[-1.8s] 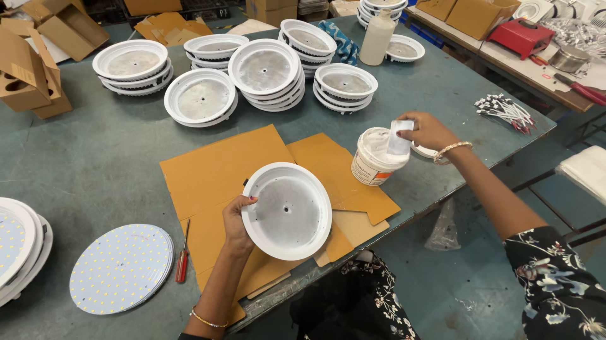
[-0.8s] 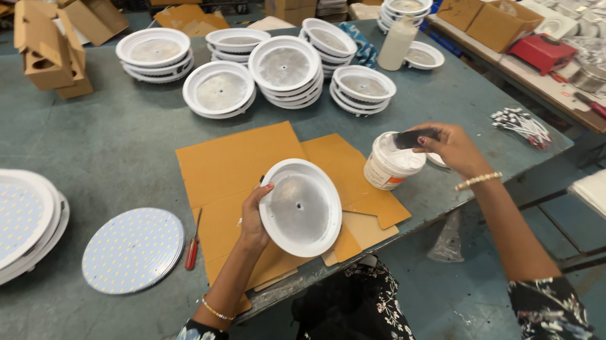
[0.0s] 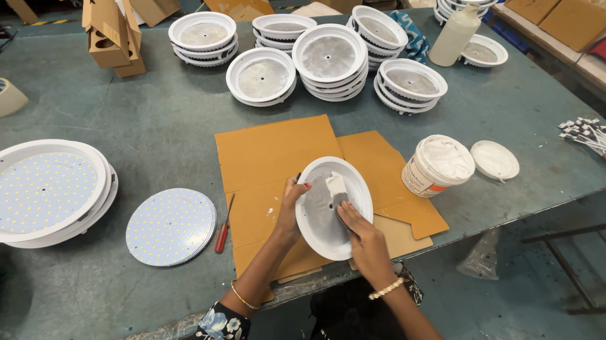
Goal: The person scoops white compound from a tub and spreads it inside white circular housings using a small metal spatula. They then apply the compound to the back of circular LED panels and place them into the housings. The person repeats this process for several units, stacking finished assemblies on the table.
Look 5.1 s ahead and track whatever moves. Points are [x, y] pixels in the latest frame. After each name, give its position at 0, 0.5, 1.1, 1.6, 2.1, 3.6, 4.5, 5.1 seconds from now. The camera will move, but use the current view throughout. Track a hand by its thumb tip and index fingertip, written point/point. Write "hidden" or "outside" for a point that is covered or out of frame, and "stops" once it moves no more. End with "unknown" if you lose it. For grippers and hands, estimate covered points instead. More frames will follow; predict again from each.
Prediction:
white circular housing: [333, 208] [343, 211] [346, 208] [343, 206] [342, 207] [326, 222] [320, 214] [318, 216]
small metal spatula: [340, 199] [368, 182] [350, 196] [349, 239] [362, 209] [331, 194] [303, 225] [317, 203]
left hand: [305, 185]/[305, 183] [325, 192]/[316, 186] [326, 189]/[320, 183] [319, 183]/[314, 183] [321, 187]/[313, 185] [298, 222]/[293, 220] [280, 202]/[287, 203] [282, 202]/[286, 204]
right hand: [348, 228]/[338, 206] [364, 180]/[365, 191] [346, 199]/[336, 182] [359, 247]/[340, 239] [371, 223]/[359, 206] [340, 202]/[334, 189] [314, 237]/[296, 222] [326, 208]/[311, 196]

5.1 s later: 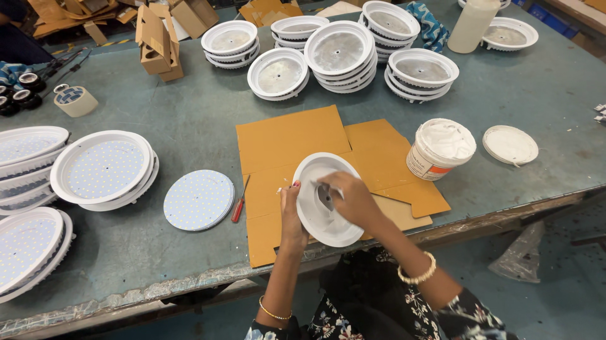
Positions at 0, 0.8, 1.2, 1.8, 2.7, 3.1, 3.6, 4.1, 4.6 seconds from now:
white circular housing: [329, 199] [330, 202] [332, 202] [332, 203] [331, 200] [333, 202] [322, 196] [314, 194] [314, 194]
small metal spatula: [327, 187] [347, 221] [336, 175] [361, 210] [351, 241] [346, 181] [384, 181] [444, 133] [438, 133]
left hand: [295, 185]/[300, 189] [298, 193]/[301, 195] [301, 193]/[302, 195] [303, 199]/[303, 200] [297, 195]/[301, 196] [303, 197]/[303, 201] [284, 178]/[292, 184] [243, 190]/[187, 175] [234, 184]/[182, 172]
right hand: [335, 191]/[321, 180] [351, 228]/[339, 216] [341, 180]/[330, 172] [362, 216]/[359, 206] [367, 242]/[339, 236] [358, 189]/[347, 179] [386, 179]/[382, 168] [447, 139]/[441, 125] [440, 140]/[444, 120]

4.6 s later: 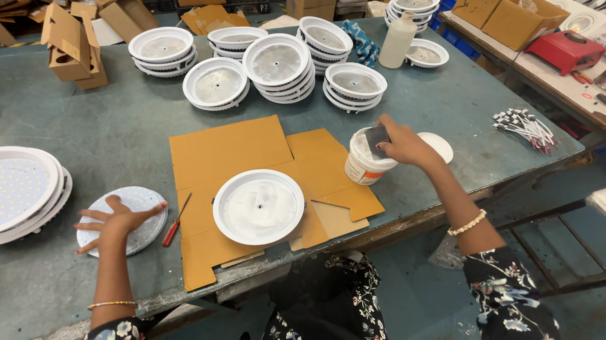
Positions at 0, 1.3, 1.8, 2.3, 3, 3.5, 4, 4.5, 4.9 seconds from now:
small metal spatula: [377, 141] [396, 131] [356, 145] [307, 192] [337, 175] [346, 197] [344, 188] [344, 193] [325, 231]
circular LED panel: [121, 221] [94, 193] [311, 201] [311, 198] [315, 203] [316, 205] [323, 205] stops
left hand: [174, 201]/[110, 192] [61, 176]/[86, 165] [266, 191]/[302, 178] [272, 197]/[300, 182] [303, 195]/[316, 180] [294, 200]/[321, 196] [318, 221]/[317, 180] [317, 204]/[321, 177] [294, 191]/[324, 185]
right hand: [379, 147]/[381, 128] [394, 133]/[399, 123] [367, 146]/[358, 136] [314, 218]/[303, 192] [333, 177]/[332, 167] [340, 198]/[337, 188] [340, 186]/[342, 189] [336, 196]/[337, 185] [336, 240]/[322, 224]

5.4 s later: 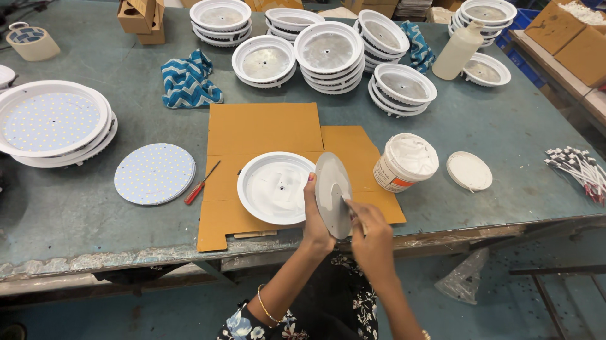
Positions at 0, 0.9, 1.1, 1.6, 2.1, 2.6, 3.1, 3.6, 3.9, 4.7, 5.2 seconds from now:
small metal spatula: [353, 213] [356, 226] [362, 214] [355, 218] [334, 235] [325, 210] [338, 198] [350, 191] [333, 219] [323, 215] [329, 220]
circular LED panel: [333, 195] [331, 193] [332, 193] [332, 197] [320, 198] [317, 198] [318, 201] [317, 205] [307, 202] [321, 203] [312, 196]
left hand: [308, 180]/[339, 181] [310, 190]/[329, 182] [312, 191]/[330, 181] [326, 200]/[327, 170] [293, 188]/[321, 181] [287, 186]/[315, 177] [289, 192]/[319, 183] [287, 198]/[315, 186] [274, 195]/[301, 180] [294, 192]/[325, 189] [274, 179]/[307, 169]
right hand: [355, 218]/[348, 198] [354, 227]/[350, 217] [356, 216]/[357, 211] [349, 219]/[350, 212] [340, 239]/[325, 223] [334, 222]/[321, 202] [342, 203]/[333, 190] [347, 191]/[341, 178] [339, 227]/[329, 210] [327, 223]/[316, 203] [338, 238]/[327, 210]

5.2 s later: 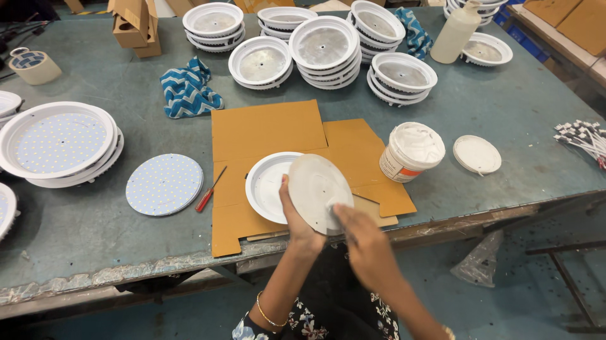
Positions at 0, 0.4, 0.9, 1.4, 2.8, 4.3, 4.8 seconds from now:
white circular housing: [286, 187] [286, 187] [286, 187] [286, 187] outside outside outside
small metal spatula: [339, 215] [341, 197] [359, 180] [365, 183] [392, 164] hidden hidden
circular LED panel: [320, 194] [302, 188] [281, 168] [291, 189] outside outside outside
left hand: [281, 180]/[313, 166] [262, 180]/[292, 165] [275, 170]/[283, 148] [301, 197]/[287, 176] [18, 274]/[11, 263] outside outside
right hand: [350, 232]/[336, 207] [342, 204]/[332, 185] [359, 182]/[355, 174] [365, 185]/[364, 179] [389, 166]/[387, 158] unknown

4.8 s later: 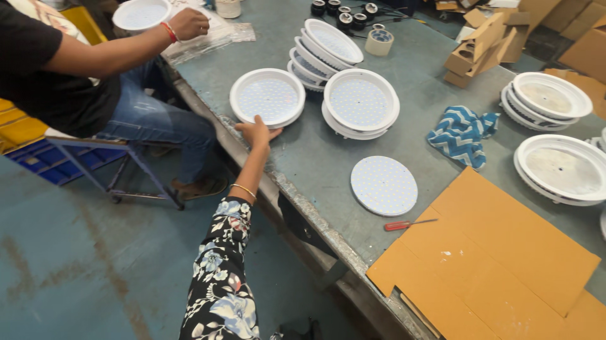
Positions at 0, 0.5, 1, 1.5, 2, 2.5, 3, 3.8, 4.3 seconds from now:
white circular housing: [564, 167] [564, 167] [564, 167] [552, 164] [547, 159] [469, 328] [459, 329] stops
left hand: [257, 107]/[236, 114] [256, 63]/[228, 61] [433, 106]/[428, 86] [529, 179]/[523, 172] [508, 167]/[501, 153] [389, 317]/[398, 310] [395, 281]/[397, 262] [410, 270]/[401, 263] [426, 267]/[411, 264]

